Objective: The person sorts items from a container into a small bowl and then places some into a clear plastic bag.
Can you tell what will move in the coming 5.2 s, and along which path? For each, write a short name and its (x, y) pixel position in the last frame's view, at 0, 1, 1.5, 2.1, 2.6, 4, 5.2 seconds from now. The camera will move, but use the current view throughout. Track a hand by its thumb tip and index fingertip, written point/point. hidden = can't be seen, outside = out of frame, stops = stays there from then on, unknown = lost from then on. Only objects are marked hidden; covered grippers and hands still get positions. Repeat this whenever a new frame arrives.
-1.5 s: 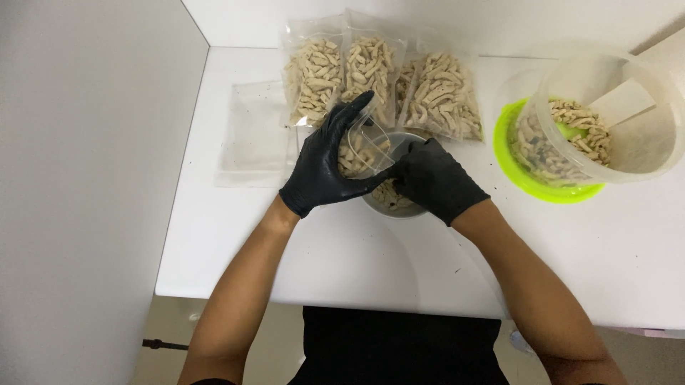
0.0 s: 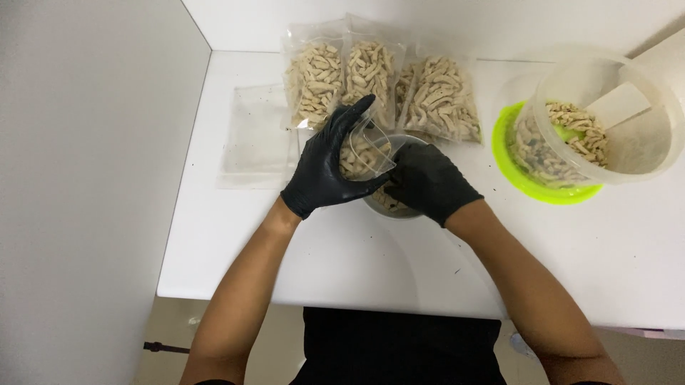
clear zip bag of snack sticks: (363, 154) (363, 155) (361, 153) (359, 150) (359, 151) (361, 152) (329, 144)
left hand: (389, 180)/(372, 101) (389, 175)/(367, 103) (388, 175)/(365, 103) (388, 175)/(365, 96) (386, 173)/(368, 98) (390, 177)/(367, 97) (362, 161)/(279, 80)
right hand: (373, 185)/(390, 158) (388, 137)/(393, 118) (383, 137)/(375, 127) (399, 183)/(401, 166) (391, 183)/(400, 168) (366, 181)/(372, 168) (348, 136)/(342, 127)

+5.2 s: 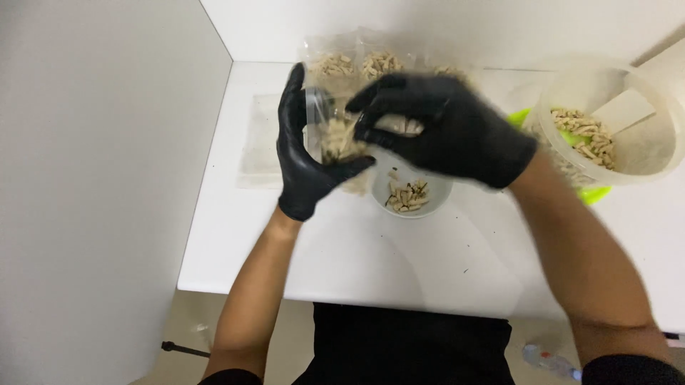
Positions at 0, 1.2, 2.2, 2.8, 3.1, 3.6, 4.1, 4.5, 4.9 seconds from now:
clear zip bag of snack sticks: (342, 141) (379, 112) (334, 104) (366, 136) (367, 142) (373, 150) stops
left hand: (373, 160)/(298, 84) (390, 169)/(382, 134) (357, 138)/(315, 74) (395, 165)/(371, 101) (396, 179)/(376, 112) (397, 181)/(382, 105) (395, 177)/(380, 110) (398, 189)/(379, 104) (396, 173)/(382, 104)
right hand: (361, 132)/(356, 124) (390, 83)/(392, 61) (420, 111)/(423, 97) (381, 197)/(391, 176) (384, 200)/(391, 184) (430, 142)/(433, 126) (423, 164)/(418, 147) (383, 192)/(394, 172) (412, 172)/(406, 160)

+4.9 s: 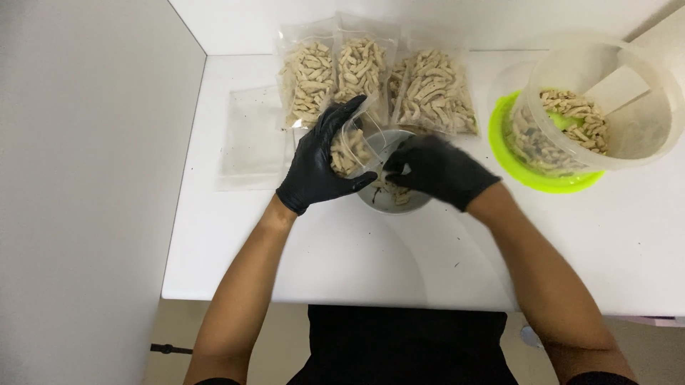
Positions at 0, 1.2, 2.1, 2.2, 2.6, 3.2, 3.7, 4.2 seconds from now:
left hand: (379, 171)/(359, 99) (382, 171)/(360, 104) (379, 176)/(356, 107) (381, 176)/(358, 106) (380, 188)/(362, 108) (381, 181)/(361, 104) (379, 176)/(357, 106) (377, 200)/(359, 107)
right hand: (398, 167)/(391, 154) (384, 162)/(374, 153) (376, 141)/(362, 129) (401, 131)/(398, 113) (362, 164)/(360, 155) (405, 163)/(407, 144) (382, 128)/(380, 109) (398, 197)/(402, 165)

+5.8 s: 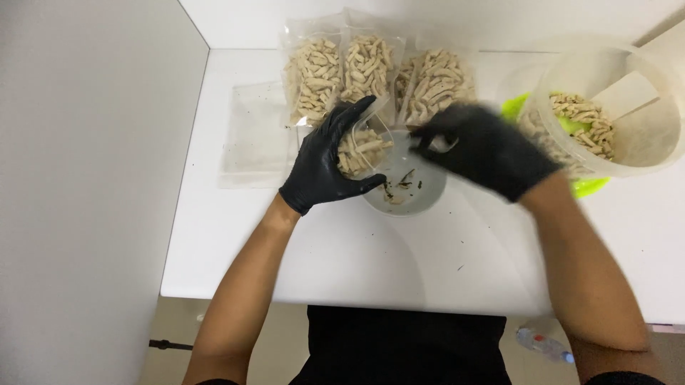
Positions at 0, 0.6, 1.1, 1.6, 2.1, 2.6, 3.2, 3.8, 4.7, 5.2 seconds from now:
clear zip bag of snack sticks: (363, 148) (366, 147) (363, 149) (363, 149) (362, 149) (346, 131) stops
left hand: (387, 176)/(366, 102) (387, 180)/(368, 104) (383, 192)/(366, 102) (387, 178)/(366, 105) (386, 178)/(363, 103) (381, 154)/(338, 88) (384, 158)/(349, 91) (387, 154)/(342, 88) (383, 155)/(345, 89) (387, 152)/(338, 87)
right hand: (416, 156)/(409, 139) (369, 167)/(388, 155) (382, 191)/(383, 171) (416, 133)/(419, 115) (407, 125)/(403, 109) (396, 201)/(404, 180) (398, 190)/(398, 176) (403, 185)/(408, 164) (380, 196)/(388, 176) (376, 195)/(383, 180)

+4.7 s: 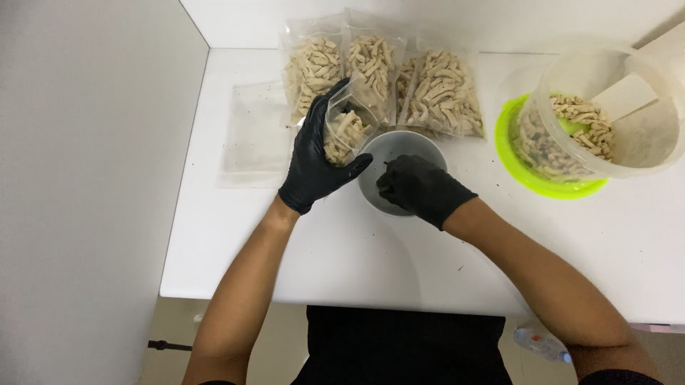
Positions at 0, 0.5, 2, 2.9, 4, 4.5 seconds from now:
clear zip bag of snack sticks: (349, 130) (348, 130) (349, 131) (343, 133) (332, 159) (444, 123)
left hand: (384, 155)/(346, 88) (387, 151)/(339, 85) (388, 156)/(345, 91) (371, 153)/(320, 85) (338, 194)/(332, 116) (480, 150)/(473, 71)
right hand: (380, 195)/(387, 175) (376, 195)/(383, 179) (392, 186)/(403, 171) (355, 154)/(347, 125) (357, 177)/(352, 154) (498, 122)/(539, 20)

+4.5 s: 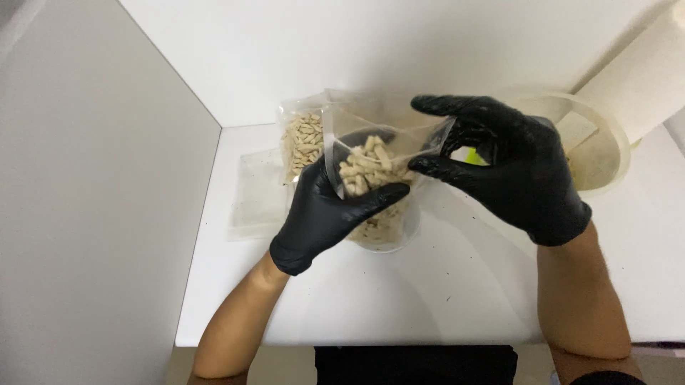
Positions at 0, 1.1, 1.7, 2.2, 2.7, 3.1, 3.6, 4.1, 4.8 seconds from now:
clear zip bag of snack sticks: (375, 174) (394, 189) (374, 192) (372, 195) (370, 195) (366, 193) (367, 197) stops
left hand: (403, 192)/(389, 137) (385, 145)/(384, 131) (357, 132)/(357, 141) (358, 150)/(354, 153) (351, 151)/(350, 152) (340, 150)/(345, 153) (346, 153)/(348, 159) (338, 157)/(342, 161) (349, 160)/(347, 159)
right hand: (414, 170)/(422, 102) (417, 187)/(422, 144) (378, 153)/(385, 136) (369, 160)/(380, 126) (390, 154)/(395, 150) (375, 149)/(391, 134) (376, 152)/(382, 138) (370, 162)/(379, 146) (383, 163)/(392, 158)

